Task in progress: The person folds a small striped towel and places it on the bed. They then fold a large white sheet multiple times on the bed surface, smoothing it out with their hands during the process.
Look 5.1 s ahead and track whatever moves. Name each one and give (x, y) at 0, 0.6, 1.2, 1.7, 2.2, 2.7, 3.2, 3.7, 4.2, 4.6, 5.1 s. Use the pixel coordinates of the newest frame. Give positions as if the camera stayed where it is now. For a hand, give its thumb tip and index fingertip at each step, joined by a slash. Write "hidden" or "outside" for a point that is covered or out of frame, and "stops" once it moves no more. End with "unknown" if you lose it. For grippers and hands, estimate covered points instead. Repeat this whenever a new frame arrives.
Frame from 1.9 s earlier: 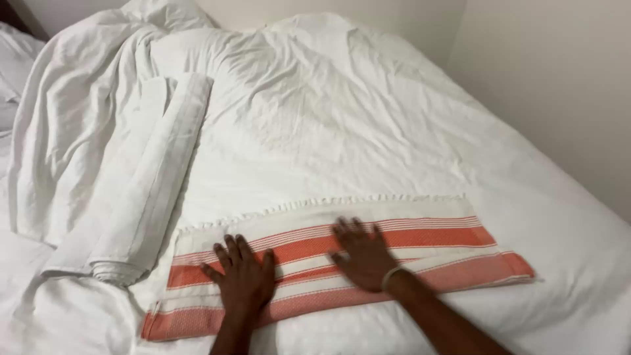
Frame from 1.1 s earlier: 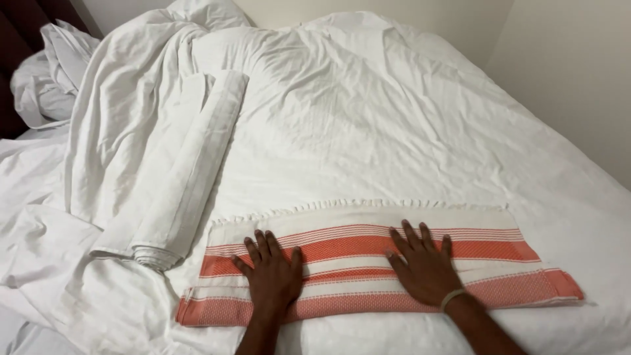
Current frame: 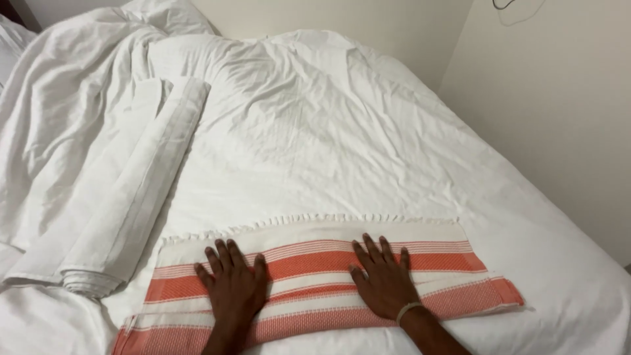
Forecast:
orange and white striped towel: (315, 279) (315, 279) (315, 279) (315, 279) (315, 279) (315, 279) (329, 290) (326, 287) (332, 289) (334, 290) (338, 311)
left hand: (259, 254)/(227, 239) (261, 256)/(228, 241) (259, 255)/(227, 240) (234, 295)/(204, 265) (273, 350)/(224, 317) (250, 342)/(200, 314) (242, 323)/(235, 305) (205, 327)/(206, 316) outside/(171, 321) outside/(177, 313) outside/(166, 346)
right hand: (354, 266)/(358, 239) (316, 265)/(323, 232) (467, 235)/(482, 214) (419, 312)/(419, 279) (297, 347)/(301, 305) (442, 323)/(451, 283) (435, 291)/(435, 284) (462, 282)/(468, 296) (511, 352)/(499, 304) (522, 332)/(496, 298) (537, 350)/(519, 324)

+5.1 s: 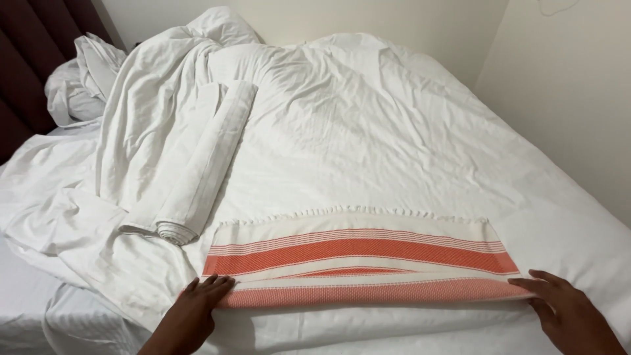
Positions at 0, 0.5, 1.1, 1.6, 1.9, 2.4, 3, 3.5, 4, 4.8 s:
orange and white striped towel: (360, 262) (363, 254) (361, 254) (362, 251) (351, 248) (357, 245) stops
left hand: (200, 317)/(231, 280) (209, 283)/(208, 272) (211, 269)/(207, 274) (212, 261)/(204, 274) (218, 258)/(197, 258) (295, 255)/(280, 238) stops
right hand: (533, 303)/(519, 283) (522, 275)/(524, 274) (510, 265)/(520, 273) (506, 260)/(528, 265) (484, 251)/(482, 238) (339, 272)/(344, 245) (480, 254)/(483, 248) (476, 243)/(489, 255) (361, 246)/(372, 225) (425, 247)/(429, 233)

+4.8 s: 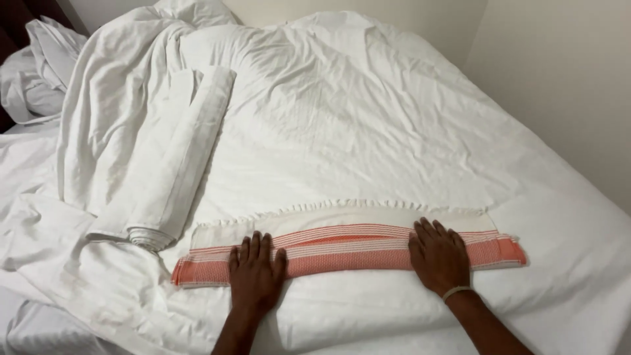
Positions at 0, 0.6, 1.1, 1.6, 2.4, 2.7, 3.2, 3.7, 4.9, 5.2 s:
left hand: (281, 250)/(265, 232) (229, 234)/(207, 220) (277, 239)/(253, 222) (276, 238)/(254, 221) (276, 240)/(254, 222) (275, 242)/(253, 222) (261, 256)/(244, 228) (214, 292)/(221, 241) (292, 281)/(277, 247) (220, 285)/(221, 253)
right hand: (414, 239)/(418, 224) (415, 238)/(420, 222) (413, 234)/(420, 220) (322, 239)/(336, 219) (470, 235)/(467, 224) (468, 239)/(479, 228) (450, 278)/(452, 247) (488, 270)/(474, 240) (349, 275)/(351, 243) (451, 266)/(453, 231)

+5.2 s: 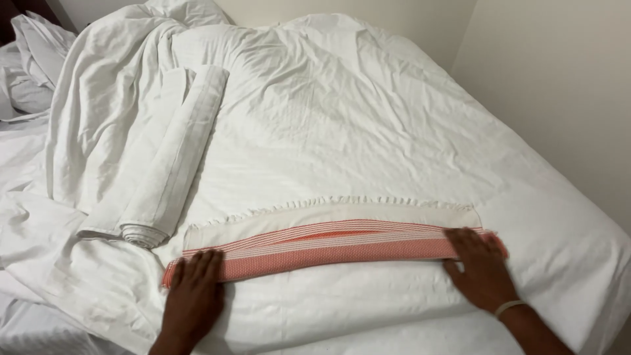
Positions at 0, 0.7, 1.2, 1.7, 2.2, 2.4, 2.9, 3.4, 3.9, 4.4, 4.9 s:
orange and white striped towel: (333, 238) (346, 267) (344, 263) (344, 256) (344, 248) (333, 246) (338, 252) (343, 250) (337, 250) (330, 254) (333, 249)
left hand: (217, 283)/(217, 252) (170, 320)/(204, 280) (180, 291)/(182, 279) (182, 278)/(183, 281) (189, 271)/(181, 274) (216, 263)/(196, 235) (256, 255)/(243, 234) (226, 268)/(224, 250) (196, 267)/(202, 256) (241, 280)/(245, 252) (225, 251)/(227, 243)
right hand: (440, 262)/(442, 228) (521, 280)/(486, 253) (501, 263)/(499, 260) (498, 251)/(502, 255) (487, 242)/(507, 236) (453, 234)/(460, 217) (394, 249)/(398, 221) (462, 245)/(459, 224) (469, 242)/(462, 230) (419, 263)/(410, 245) (451, 229)/(452, 221)

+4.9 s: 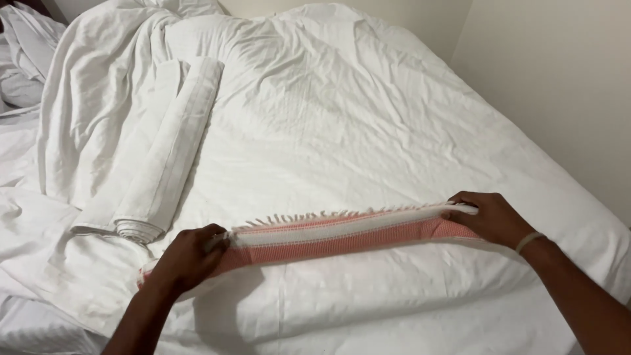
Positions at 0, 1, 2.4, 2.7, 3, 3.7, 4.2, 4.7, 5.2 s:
orange and white striped towel: (330, 239) (318, 242) (326, 222) (321, 218) (319, 219) (324, 229) (329, 229) (334, 227) (326, 224)
left hand: (223, 241)/(224, 233) (270, 252)/(257, 230) (170, 244)/(163, 245) (172, 243)/(166, 242) (173, 246)/(168, 234) (265, 245)/(249, 220) (267, 247)/(251, 221) (206, 260)/(198, 230) (153, 228)/(157, 223)
right hand: (448, 218)/(449, 210) (388, 239)/(387, 214) (483, 216)/(480, 218) (473, 194)/(467, 206) (454, 199)/(459, 204) (333, 238)/(333, 210) (452, 229)/(458, 199) (460, 227)/(461, 199) (482, 207)/(473, 192)

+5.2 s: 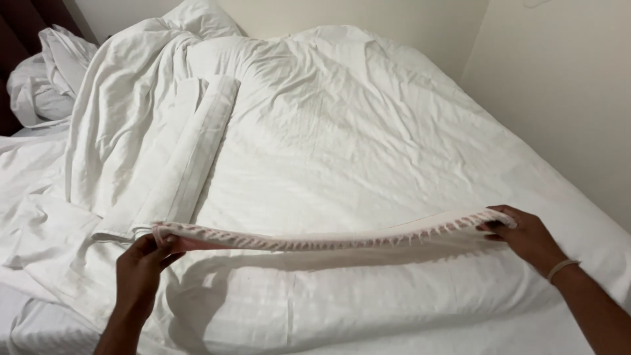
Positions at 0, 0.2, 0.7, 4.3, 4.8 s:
orange and white striped towel: (335, 240) (339, 235) (345, 249) (482, 187) (482, 187)
rolled white sheet: (192, 158) (192, 158) (192, 158) (194, 175) (275, 214)
left hand: (167, 240)/(172, 235) (176, 241)/(178, 240) (197, 254)/(180, 246) (185, 248)/(152, 238) (327, 246)/(289, 236)
right hand: (493, 226)/(484, 211) (494, 224)/(489, 226) (491, 232)/(495, 233) unknown

